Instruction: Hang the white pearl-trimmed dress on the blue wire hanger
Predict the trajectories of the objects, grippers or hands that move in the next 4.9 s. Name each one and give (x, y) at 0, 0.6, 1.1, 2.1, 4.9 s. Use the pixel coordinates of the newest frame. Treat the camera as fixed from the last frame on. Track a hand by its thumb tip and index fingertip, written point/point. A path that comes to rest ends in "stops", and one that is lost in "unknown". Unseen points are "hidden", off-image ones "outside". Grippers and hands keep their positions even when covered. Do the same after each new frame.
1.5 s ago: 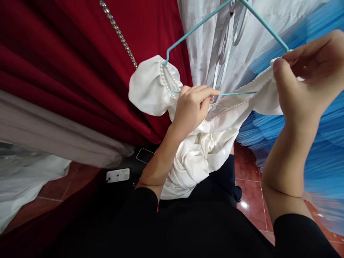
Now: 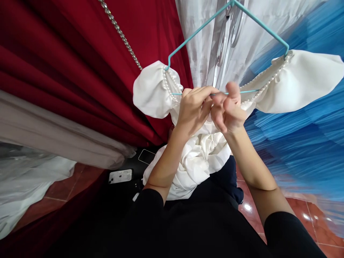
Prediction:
white pearl-trimmed dress: (204, 143) (203, 139) (199, 137) (197, 135) (202, 138)
blue wire hanger: (225, 93) (222, 92) (221, 91) (216, 93) (212, 92)
left hand: (214, 97)/(219, 100) (194, 88)/(204, 81) (179, 130)/(187, 100) (132, 63)/(130, 67) (192, 96)/(204, 95)
right hand: (225, 102)/(212, 88) (218, 95)/(211, 88) (214, 99)/(208, 92) (216, 100)/(205, 93) unknown

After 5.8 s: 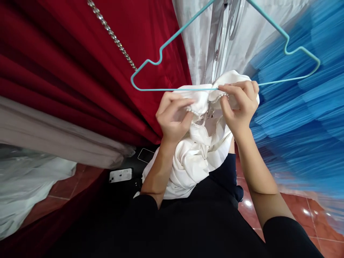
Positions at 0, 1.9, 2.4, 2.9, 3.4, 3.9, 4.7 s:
blue wire hanger: (220, 88) (228, 92) (228, 90) (225, 89) (227, 89) (224, 89) (214, 93)
left hand: (188, 105)/(194, 99) (199, 95)/(217, 92) (198, 96)/(216, 93) (201, 94)/(215, 92) (207, 99)/(217, 92) (162, 63)/(165, 59) (186, 104)/(187, 102)
right hand: (225, 95)/(216, 88) (298, 94)/(309, 84) unknown

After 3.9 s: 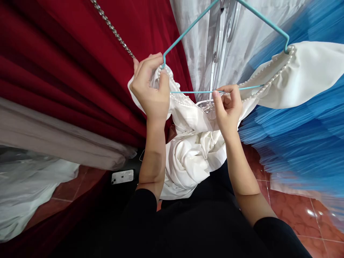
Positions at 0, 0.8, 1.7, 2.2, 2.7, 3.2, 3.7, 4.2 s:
blue wire hanger: (223, 90) (213, 94) (207, 94) (206, 93) (201, 92) (213, 93) (238, 91) (241, 91)
left hand: (163, 66)/(166, 62) (186, 105)/(188, 103) (189, 91)/(186, 90) (185, 86)/(182, 88) (183, 82)/(183, 86) (186, 86)/(186, 88) (140, 89)/(137, 91) (171, 63)/(166, 58)
right hand: (216, 92)/(216, 93) (215, 93)/(216, 96) (269, 72)/(292, 50) (274, 66)/(272, 54) (262, 99)/(260, 100) (233, 96)/(225, 101) (239, 99)/(237, 103) (245, 96)/(237, 104)

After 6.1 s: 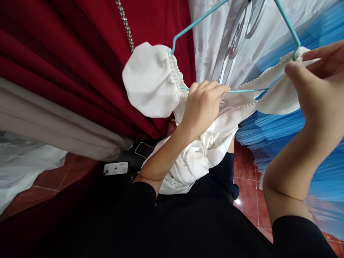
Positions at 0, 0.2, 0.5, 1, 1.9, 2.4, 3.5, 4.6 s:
white pearl-trimmed dress: (204, 142) (205, 141) (209, 143) (209, 148) (207, 134) (206, 131) (206, 136) (202, 138)
blue wire hanger: (236, 91) (237, 90) (239, 91) (240, 97) (235, 94) (237, 90) (217, 89) (239, 90)
left hand: (216, 93)/(229, 93) (216, 92)/(230, 92) (221, 94)/(234, 95) (225, 99)/(238, 100) (171, 56)/(177, 46) (137, 65)/(133, 68) (197, 86)/(196, 84) (204, 93)/(202, 92)

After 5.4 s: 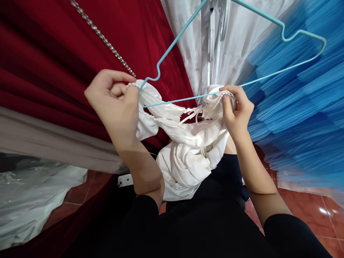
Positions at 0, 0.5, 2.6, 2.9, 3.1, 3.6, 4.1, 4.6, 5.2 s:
white pearl-trimmed dress: (191, 140) (190, 141) (198, 138) (196, 138) (194, 140) (195, 143) (193, 137) (192, 136) (199, 137)
blue wire hanger: (223, 91) (233, 89) (214, 89) (214, 90) (215, 90) (215, 88) (220, 93) (214, 94) (202, 93)
left hand: (133, 88)/(136, 78) (161, 72)/(165, 66) (191, 95)/(204, 94) (193, 96)/(206, 96) (192, 97)/(205, 95) (197, 96)/(209, 94) (150, 75)/(148, 62) (137, 97)/(137, 96) (183, 91)/(189, 90)
right hand: (224, 96)/(217, 92) (227, 96)/(220, 91) (302, 61)/(300, 50) unknown

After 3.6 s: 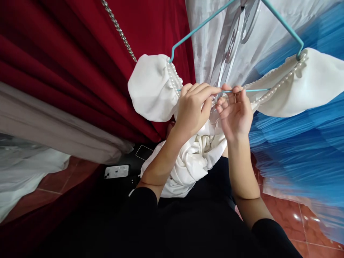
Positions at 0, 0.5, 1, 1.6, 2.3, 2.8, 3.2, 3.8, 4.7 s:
white pearl-trimmed dress: (200, 143) (200, 137) (197, 136) (205, 138) (200, 137) (201, 140) (200, 141) (196, 139) (199, 141)
blue wire hanger: (230, 91) (233, 97) (228, 97) (215, 94) (209, 97) (225, 97) (236, 98) (247, 96) (254, 96)
left hand: (210, 96)/(222, 96) (167, 65)/(168, 51) (146, 86)/(144, 85) (197, 88)/(202, 88) (186, 91)/(190, 91) (191, 92)/(192, 91) (192, 91)/(194, 92) (146, 81)/(143, 75) (193, 68)/(197, 55)
right hand: (242, 90)/(224, 89) (254, 95)/(232, 92) (253, 94)/(228, 92) (249, 98)/(243, 103) (322, 64)/(312, 61) (261, 97)/(265, 92) (237, 103)/(240, 102) (251, 94)/(243, 100) (247, 93)/(244, 102)

